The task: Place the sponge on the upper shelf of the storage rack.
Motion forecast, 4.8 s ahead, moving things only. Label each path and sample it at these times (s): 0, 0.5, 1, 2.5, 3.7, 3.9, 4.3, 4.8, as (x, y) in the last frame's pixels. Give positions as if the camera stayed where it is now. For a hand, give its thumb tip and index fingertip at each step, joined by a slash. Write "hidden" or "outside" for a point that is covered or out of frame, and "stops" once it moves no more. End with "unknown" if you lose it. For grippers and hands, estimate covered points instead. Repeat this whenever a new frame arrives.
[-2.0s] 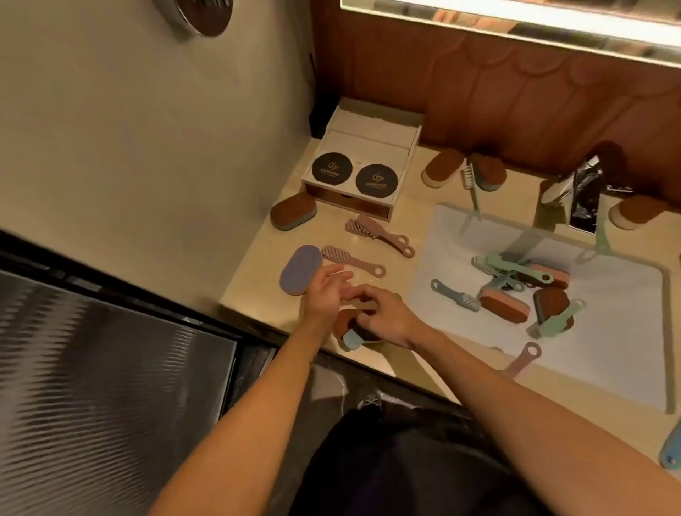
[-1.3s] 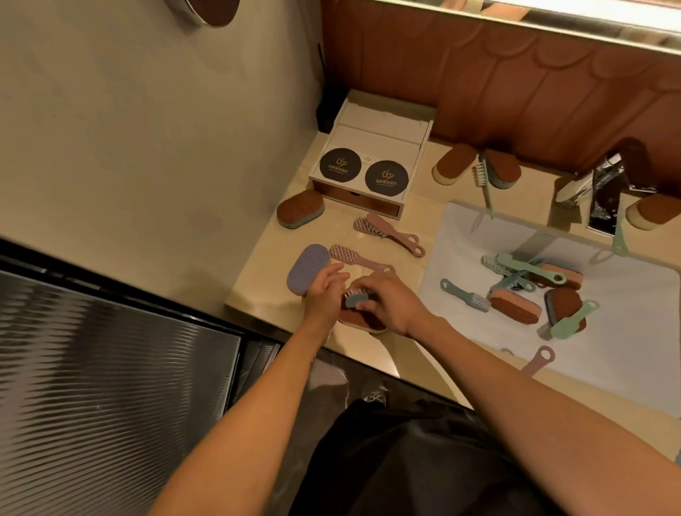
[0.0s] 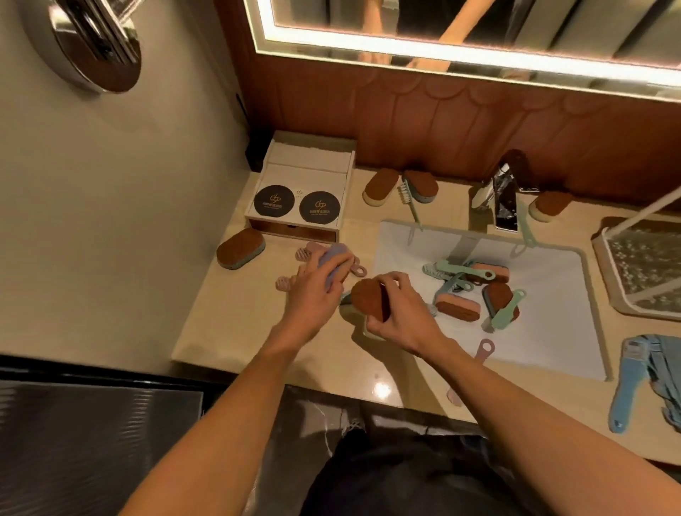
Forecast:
orange oval sponge: (335, 264) (513, 216) outside outside outside outside stops
yellow oval sponge: (370, 298) (547, 254) outside outside outside outside outside outside
left hand: (341, 274)/(350, 253) (541, 239)/(553, 206) outside outside outside outside (679, 179)/(661, 144) (470, 221)/(458, 193)
right hand: (362, 320)/(374, 279) (533, 275)/(543, 233) outside outside outside outside outside (499, 219)/(487, 185)

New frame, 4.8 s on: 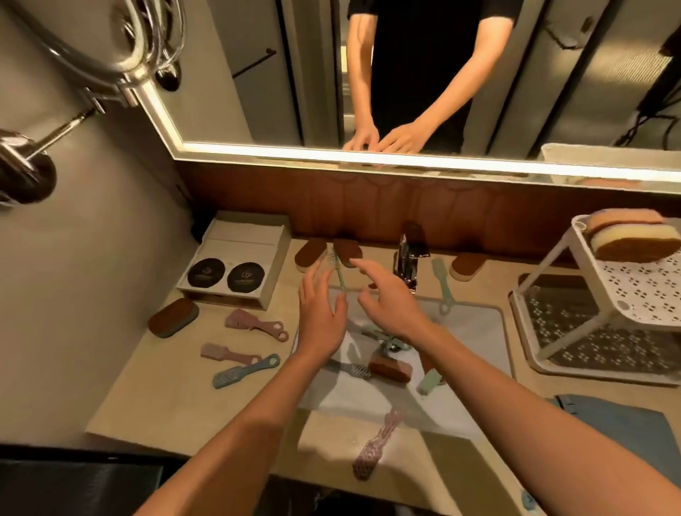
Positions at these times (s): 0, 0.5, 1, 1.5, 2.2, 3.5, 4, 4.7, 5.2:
blue oval sponge: (173, 317) (173, 317) (180, 316) (191, 329) (250, 288) (273, 294) (275, 294) (343, 253) (492, 223)
yellow oval sponge: (311, 253) (311, 253) (311, 253) (311, 253) (311, 253) (293, 284) (297, 287) (370, 272) (502, 255)
left hand: (341, 291)/(332, 267) (223, 338)/(218, 321) (179, 327)/(177, 312) (188, 335)/(171, 318) (249, 292)/(228, 271) (275, 295)/(257, 276) (280, 300)/(261, 280) (342, 245)/(335, 245) (494, 221)/(493, 205)
right hand: (361, 290)/(351, 259) (250, 328)/(242, 308) (219, 323)/(214, 304) (203, 326)/(200, 310) (262, 279)/(258, 266) (279, 300)/(289, 271) (277, 303)/(292, 262) (350, 289)/(375, 241) (492, 271)/(545, 221)

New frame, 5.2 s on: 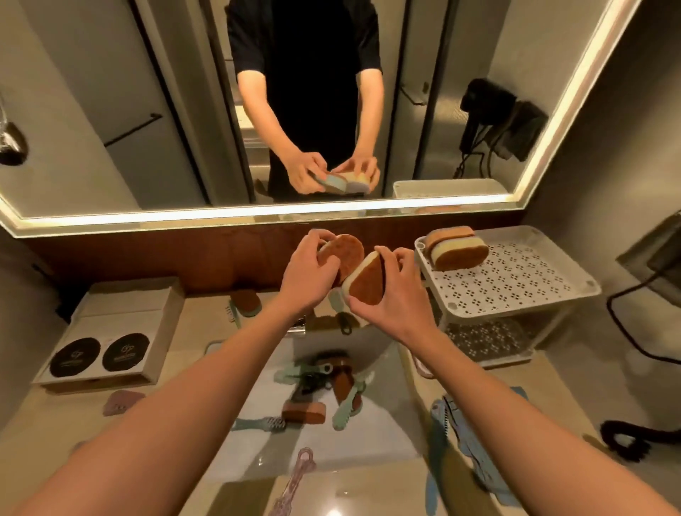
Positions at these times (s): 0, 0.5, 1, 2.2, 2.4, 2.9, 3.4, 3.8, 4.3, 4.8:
blue oval sponge: (342, 255) (447, 237) (479, 236) (474, 259) (469, 260) stops
yellow oval sponge: (365, 280) (467, 263) (490, 265) (476, 277) (479, 277) (479, 276) (474, 277) (469, 277) (467, 276) (463, 288)
left hand: (340, 254)/(338, 240) (456, 247)/(458, 230) (488, 243)/(492, 227) (469, 273)/(454, 250) (470, 275)/(458, 251) (477, 275)/(449, 251) (474, 275)/(450, 251) (475, 276)/(449, 249) (473, 274)/(446, 249) (434, 273)/(414, 248)
right hand: (346, 297)/(380, 247) (444, 273)/(494, 239) (466, 275)/(515, 248) (465, 289)/(508, 257) (464, 289)/(507, 251) (468, 288)/(504, 253) (491, 262)/(500, 244) (487, 263)/(493, 245) (486, 262)/(490, 244) (463, 260)/(469, 233)

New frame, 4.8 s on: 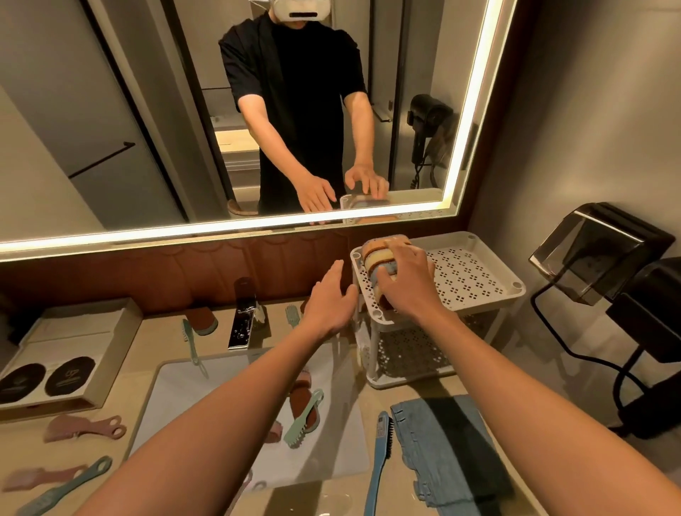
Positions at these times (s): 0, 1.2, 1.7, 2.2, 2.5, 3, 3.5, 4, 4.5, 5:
blue oval sponge: (201, 320) (201, 320) (202, 321) (206, 321) (197, 313) (191, 329) (271, 334) (325, 328) (331, 330) (329, 332)
yellow oval sponge: (316, 306) (316, 306) (316, 306) (316, 306) (316, 306) (316, 306) (316, 306) (316, 306) (316, 306) (321, 320)
left hand: (355, 282)/(340, 259) (174, 329)/(180, 311) (189, 315)/(195, 303) (192, 312)/(201, 310) (179, 308)/(188, 301) (159, 323)/(174, 312) (240, 326)/(242, 331) (300, 331)/(306, 319) (316, 333)/(321, 310) (314, 332)/(315, 313)
right hand: (380, 268)/(388, 241) (175, 321)/(181, 300) (187, 319)/(195, 306) (190, 321)/(201, 311) (177, 325)/(198, 300) (175, 340)/(191, 310) (259, 346)/(267, 313) (314, 333)/(333, 304) (320, 336)/(337, 313) (317, 337)/(337, 314)

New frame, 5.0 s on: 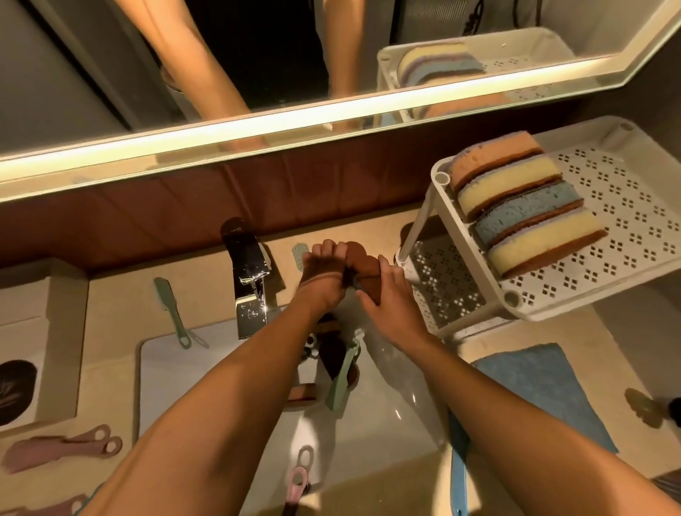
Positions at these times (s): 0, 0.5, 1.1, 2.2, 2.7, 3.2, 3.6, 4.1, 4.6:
blue oval sponge: (368, 277) (352, 276) (365, 256) (608, 250) (566, 262) (530, 261) (523, 264) (559, 262) (559, 262)
yellow oval sponge: (349, 256) (322, 253) (318, 257) (517, 166) (537, 176) (547, 181) (561, 173) (608, 139) (596, 128)
left hand: (347, 279)/(343, 251) (327, 265)/(324, 235) (340, 262)/(335, 245) (565, 189)/(523, 144) (587, 196)/(550, 153) (593, 197)/(560, 156) (606, 185)/(575, 144) (640, 155)/(626, 117) (642, 131)/(616, 106)
right hand: (359, 291)/(380, 255) (346, 292)/(360, 245) (365, 294)/(374, 224) (647, 287)/(646, 232) (602, 289)/(596, 250) (584, 279)/(555, 223) (574, 286)/(554, 223) (646, 183)/outside (631, 147)/(643, 95)

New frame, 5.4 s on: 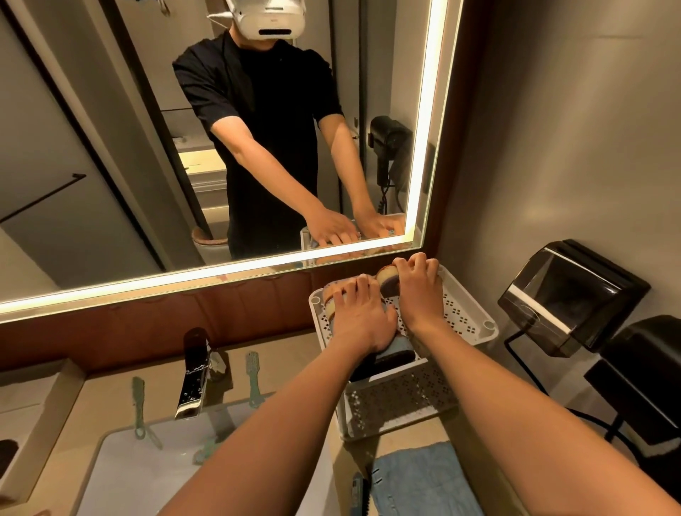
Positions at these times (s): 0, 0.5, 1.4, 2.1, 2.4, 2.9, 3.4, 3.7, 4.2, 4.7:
yellow oval sponge: (390, 279) (389, 280) (405, 276) stops
orange oval sponge: (226, 505) (226, 505) (226, 505) (226, 505) (226, 505) (226, 505) (225, 502) (224, 496) (207, 487) (207, 460)
blue oval sponge: (274, 467) (274, 467) (274, 467) (274, 467) (274, 467) (269, 465) (265, 463) (264, 476) (241, 475) (243, 453)
green scrub brush with ring handle: (273, 482) (273, 482) (273, 482) (273, 482) (273, 482) (277, 470) (282, 457) outside stops
left hand: (393, 302)/(374, 278) (392, 301)/(373, 278) (268, 348)/(267, 323) (224, 448)/(232, 418) (214, 472)/(225, 440) (218, 492)/(221, 487) (216, 508)/(227, 495) (219, 497)/(223, 495) (212, 505)/(205, 481) (217, 458)/(220, 456)
right hand: (400, 283)/(398, 262) (395, 286)/(393, 263) (293, 323)/(286, 307) (245, 421)/(241, 405) (247, 442)/(244, 425) (244, 471)/(241, 469) (250, 478)/(261, 456) (252, 488)/(271, 457) (225, 487)/(238, 468) (223, 460)/(230, 444)

